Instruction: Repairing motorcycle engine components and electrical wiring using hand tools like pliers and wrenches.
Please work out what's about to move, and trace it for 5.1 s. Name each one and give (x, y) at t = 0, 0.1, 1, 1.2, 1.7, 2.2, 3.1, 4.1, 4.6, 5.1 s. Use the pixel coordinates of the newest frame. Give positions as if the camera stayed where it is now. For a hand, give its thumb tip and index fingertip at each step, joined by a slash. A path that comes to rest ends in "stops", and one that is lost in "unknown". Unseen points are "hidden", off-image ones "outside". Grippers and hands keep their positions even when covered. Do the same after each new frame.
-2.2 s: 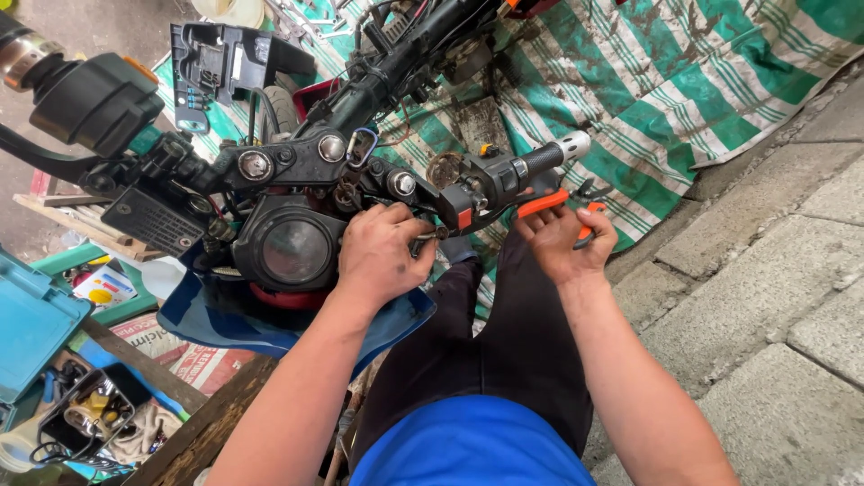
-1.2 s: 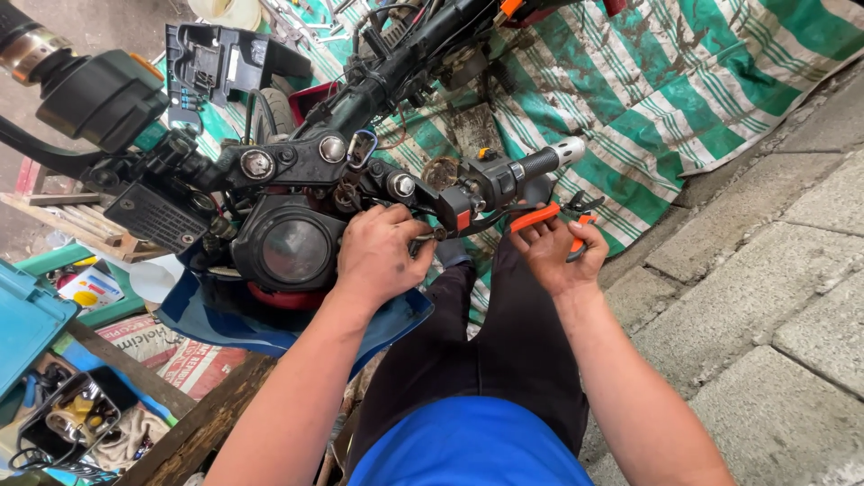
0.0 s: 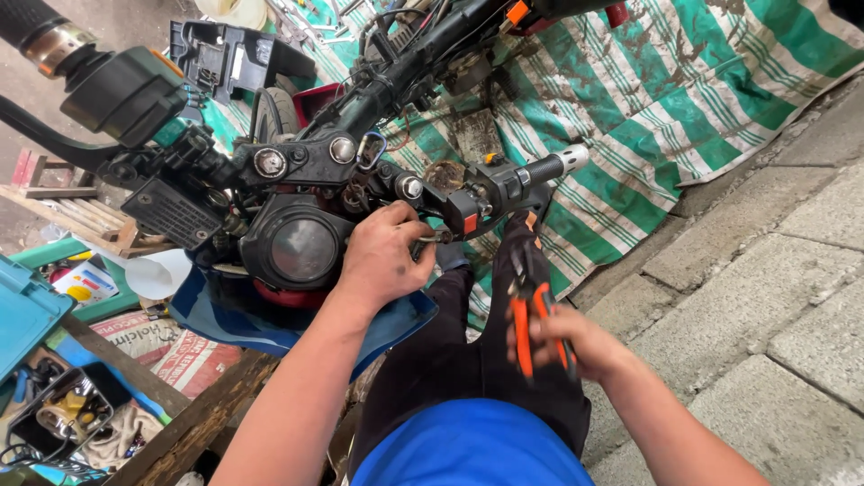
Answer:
orange-handled pliers: (531, 305) (518, 330) (480, 297) (476, 295) (458, 304) (435, 295) (494, 288) (489, 287) (443, 293) (478, 320)
right hand: (533, 327)/(509, 311) (526, 351)/(494, 342) (484, 307)/(464, 317) (480, 305)/(465, 315) (451, 333)/(444, 327) (421, 322)/(415, 299) (499, 298)/(482, 306) (491, 298)/(488, 300) (425, 319)/(427, 317) (479, 352)/(463, 337)

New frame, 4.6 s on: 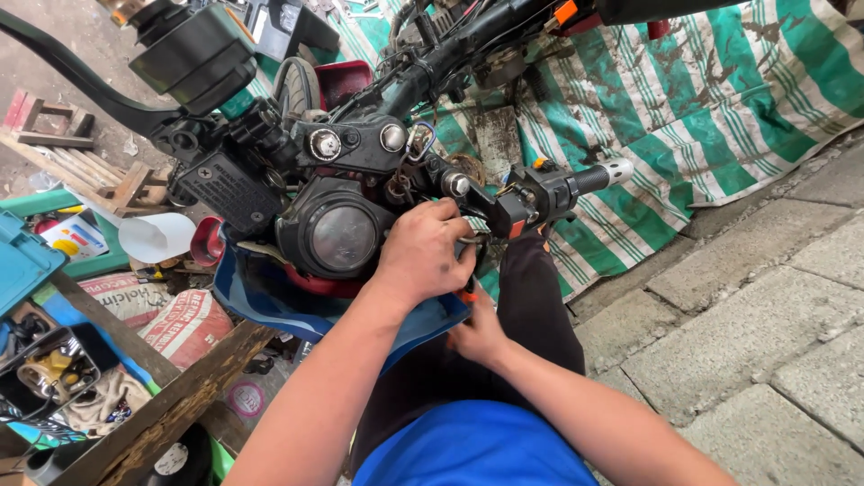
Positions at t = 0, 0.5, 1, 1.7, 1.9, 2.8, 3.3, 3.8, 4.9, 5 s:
orange-handled pliers: (468, 290) (503, 321) (532, 304) (512, 298) (477, 303) (615, 235) (628, 231) (626, 226) (620, 229) (598, 257)
right hand: (448, 314)/(449, 312) (503, 354)/(485, 336) (540, 327)/(508, 328) (510, 323)/(497, 319) (459, 327)/(459, 337) (610, 239)/(595, 214) (618, 243)/(603, 214) (618, 237)/(603, 208) (608, 243)/(591, 215) (596, 279)/(568, 249)

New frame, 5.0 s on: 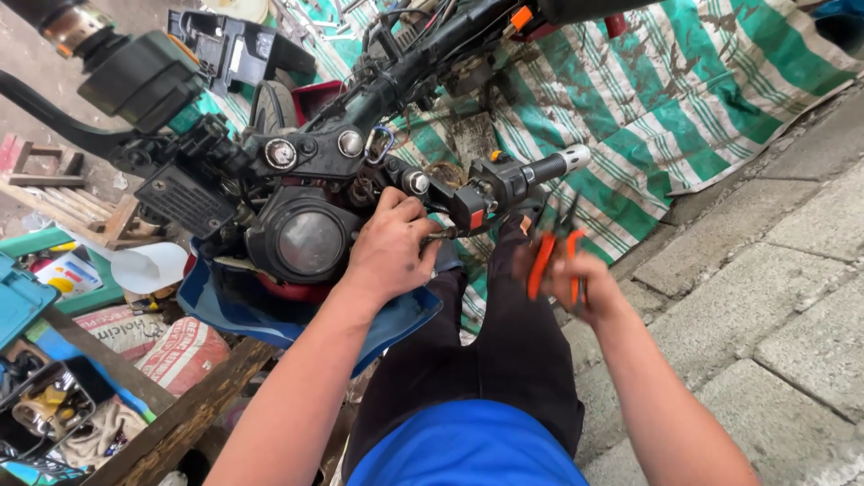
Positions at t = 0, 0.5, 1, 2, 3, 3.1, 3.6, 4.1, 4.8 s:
orange-handled pliers: (560, 247) (483, 294) (475, 292) (474, 300) (438, 285) (438, 293) (579, 214) stops
right hand: (559, 268)/(533, 242) (489, 310)/(461, 317) (470, 315)/(458, 313) (479, 327)/(453, 321) (414, 301)/(419, 285) (422, 310)/(424, 271) (577, 221)/(559, 200) (569, 216)/(558, 192) (570, 222)/(559, 193)

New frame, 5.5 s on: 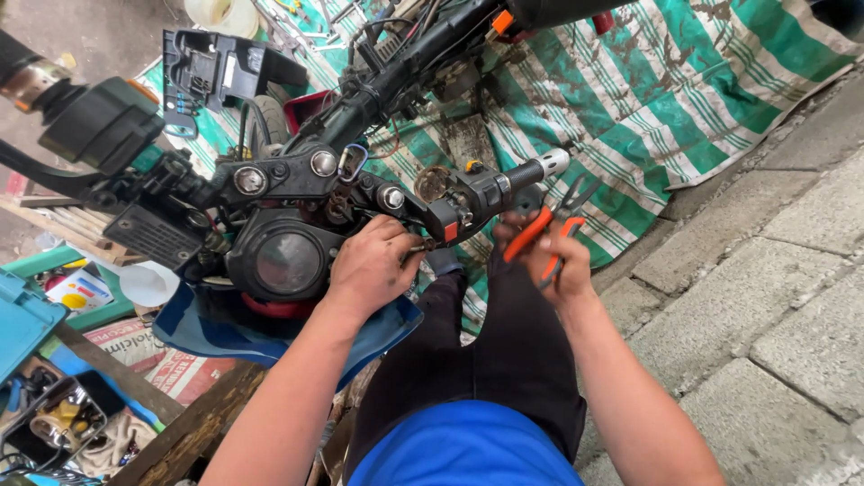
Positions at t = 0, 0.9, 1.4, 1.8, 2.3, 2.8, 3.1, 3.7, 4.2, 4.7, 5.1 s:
orange-handled pliers: (556, 225) (460, 301) (435, 302) (408, 287) (412, 289) (498, 285) (565, 215) (564, 193) (571, 197) (574, 184) (563, 226)
right hand: (542, 248)/(528, 218) (461, 322)/(440, 325) (425, 328)/(424, 323) (391, 285)/(400, 263) (394, 293)/(402, 271) (480, 310)/(470, 276) (553, 229)/(543, 200) (546, 215)/(542, 181) (562, 209)/(548, 185) (552, 197)/(552, 175) (546, 249)/(536, 220)

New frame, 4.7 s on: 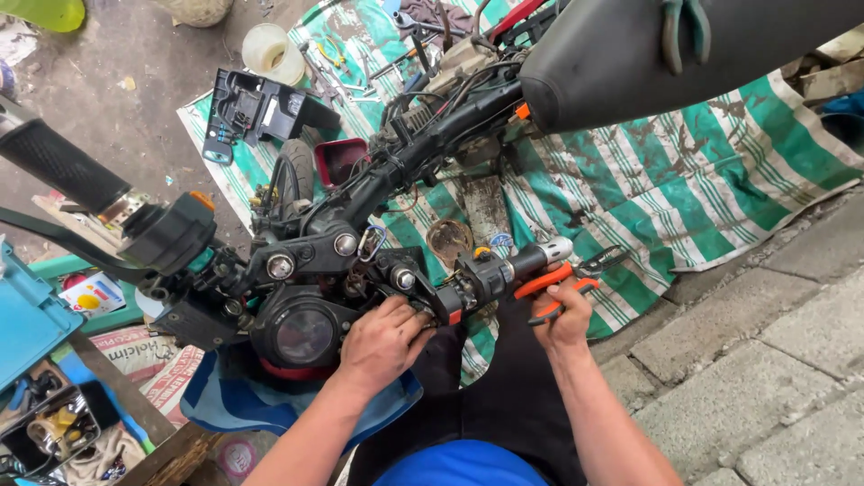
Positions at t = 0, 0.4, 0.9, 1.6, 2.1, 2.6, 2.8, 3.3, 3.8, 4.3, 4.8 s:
orange-handled pliers: (572, 281) (558, 320) (453, 382) (421, 361) (425, 369) (460, 374) (443, 386) (426, 365) (427, 364) (429, 365) (429, 375)
right hand: (550, 290)/(553, 268) (539, 340)/(534, 308) (452, 424)/(440, 394) (405, 375)/(407, 372) (410, 391)/(412, 391) (457, 392)/(446, 398) (439, 421)/(434, 406) (396, 378)/(402, 363) (402, 377)/(408, 368) (408, 383)/(420, 384) (410, 405)/(411, 401)

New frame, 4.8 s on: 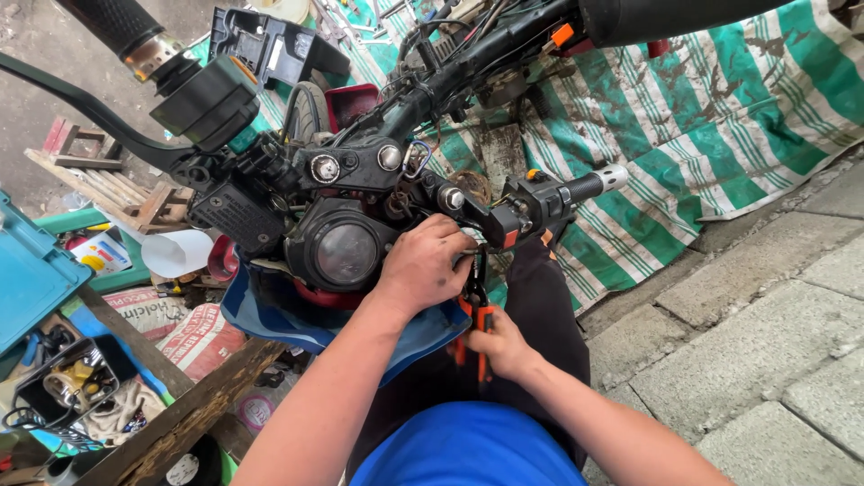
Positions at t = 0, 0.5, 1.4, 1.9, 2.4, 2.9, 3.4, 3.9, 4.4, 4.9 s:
orange-handled pliers: (477, 309) (509, 334) (470, 308) (471, 308) (518, 301) (475, 315) (609, 237) (579, 270) (476, 309) (467, 305)
right hand: (458, 340)/(458, 336) (511, 359)/(494, 354) (451, 328)/(456, 324) (451, 330)/(459, 333) (515, 321)/(501, 328) (469, 351)/(464, 326) (598, 247)/(590, 225) (561, 305)/(554, 269) (470, 351)/(464, 331) (454, 326)/(456, 323)

